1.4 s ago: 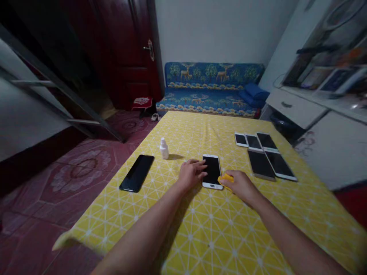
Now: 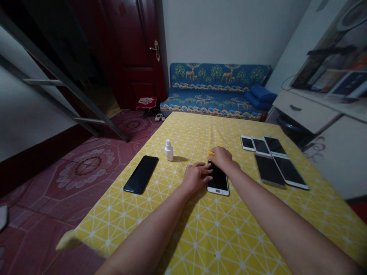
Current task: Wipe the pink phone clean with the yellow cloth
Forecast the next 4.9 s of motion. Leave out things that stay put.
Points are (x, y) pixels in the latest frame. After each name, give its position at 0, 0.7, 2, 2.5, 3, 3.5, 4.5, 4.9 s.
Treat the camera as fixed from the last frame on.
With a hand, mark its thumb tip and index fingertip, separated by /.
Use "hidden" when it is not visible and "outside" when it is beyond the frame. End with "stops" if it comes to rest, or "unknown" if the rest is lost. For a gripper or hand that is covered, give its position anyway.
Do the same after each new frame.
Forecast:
pink phone with white front: (218, 178) (218, 178) (220, 170) (214, 166) (215, 165) (215, 167) (218, 167) (217, 164)
yellow cloth: (212, 154) (231, 164) (235, 171) (236, 171) (230, 156) (223, 152) (223, 169) (218, 177)
left hand: (212, 178)/(214, 171) (212, 178)/(214, 171) (228, 184)/(219, 177) (214, 169)/(216, 163) (214, 166)/(215, 158) (216, 168)/(216, 158) (222, 191)/(223, 167) (221, 189)/(221, 171)
right hand: (210, 158)/(210, 156) (225, 166)/(228, 168) (230, 168)/(232, 173) (231, 167)/(233, 172) (228, 153)/(227, 153) (221, 150)/(218, 148) (221, 165)/(215, 164) (217, 176)/(209, 175)

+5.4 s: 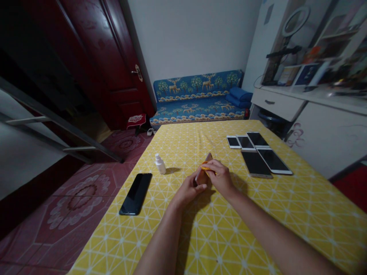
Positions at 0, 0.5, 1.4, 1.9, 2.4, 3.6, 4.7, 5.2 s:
pink phone with white front: (204, 172) (205, 170) (203, 170) (194, 167) (193, 165) (200, 166) (206, 164) (207, 168)
yellow cloth: (206, 168) (215, 158) (212, 163) (202, 171) (192, 179) (201, 165) (201, 161) (213, 156)
left hand: (211, 186)/(209, 169) (210, 187)/(208, 167) (207, 188)/(198, 163) (191, 171)/(192, 164) (187, 170)/(192, 170) (194, 171)/(196, 165) (199, 172)/(200, 162) (203, 174)/(205, 165)
right hand: (208, 168)/(200, 167) (214, 157)/(210, 154) (213, 164)/(207, 161) (207, 175)/(196, 174) (194, 183)/(187, 182) (210, 171)/(202, 164) (195, 182)/(199, 159) (203, 171)/(215, 151)

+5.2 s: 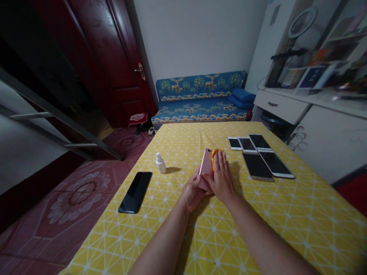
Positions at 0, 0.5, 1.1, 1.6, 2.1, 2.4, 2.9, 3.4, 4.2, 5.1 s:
pink phone with white front: (207, 169) (207, 170) (198, 160) (190, 161) (196, 163) (199, 164) (205, 169) (211, 182) (198, 168) (197, 167)
yellow cloth: (214, 157) (210, 155) (191, 164) (190, 174) (200, 165) (203, 163) (212, 161) (215, 161) (208, 162) (193, 170)
left hand: (203, 175)/(206, 166) (210, 183)/(209, 166) (183, 167)/(195, 164) (181, 167)/(188, 164) (189, 170)/(193, 161) (192, 170)/(194, 161) (198, 172)/(200, 163) (203, 184)/(211, 176) (197, 174)/(194, 168) unknown
right hand: (203, 172)/(216, 152) (202, 179)/(210, 154) (186, 201)/(187, 168) (188, 192)/(181, 178) (203, 175)/(199, 163) (207, 173)/(203, 160) (215, 168)/(212, 157) (219, 166)/(216, 159) (214, 169)/(211, 160) (203, 182)/(190, 175)

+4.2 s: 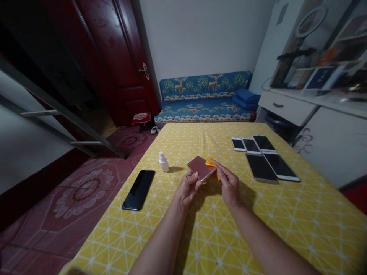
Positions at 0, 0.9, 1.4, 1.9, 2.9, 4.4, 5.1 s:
pink phone with white front: (201, 168) (201, 168) (200, 167) (211, 185) (210, 187) (210, 182) (214, 184)
yellow cloth: (211, 163) (196, 170) (207, 174) (223, 162) (222, 165) (225, 170) (216, 173)
right hand: (218, 169)/(214, 160) (206, 183)/(193, 175) (218, 177)/(207, 166) (226, 168)/(223, 157) (225, 164)/(221, 164) (227, 165)/(228, 169) (218, 167)/(219, 163)

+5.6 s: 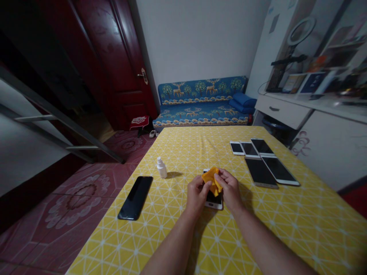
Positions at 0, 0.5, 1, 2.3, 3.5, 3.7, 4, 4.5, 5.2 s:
yellow cloth: (212, 180) (189, 169) (206, 180) (206, 192) (204, 172) (204, 173) (206, 175) (206, 176) (207, 178)
left hand: (212, 181)/(213, 183) (187, 171)/(191, 176) (208, 189)/(216, 182) (219, 207)/(215, 191) (211, 183)/(212, 171) (206, 181)/(211, 180) (206, 182)/(212, 185) (209, 184)/(213, 185) (208, 185)/(213, 186)

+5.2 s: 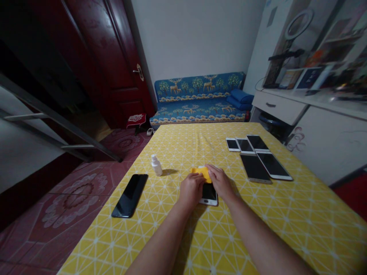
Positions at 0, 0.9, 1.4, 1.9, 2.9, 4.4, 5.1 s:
yellow cloth: (202, 174) (204, 186) (206, 193) (204, 185) (199, 171) (206, 177) (208, 190)
right hand: (209, 170)/(203, 165) (209, 170)/(203, 166) (209, 169)/(202, 166) (209, 169)/(203, 165) (201, 176)/(196, 171) (206, 176)/(205, 178) (207, 190)/(205, 191)

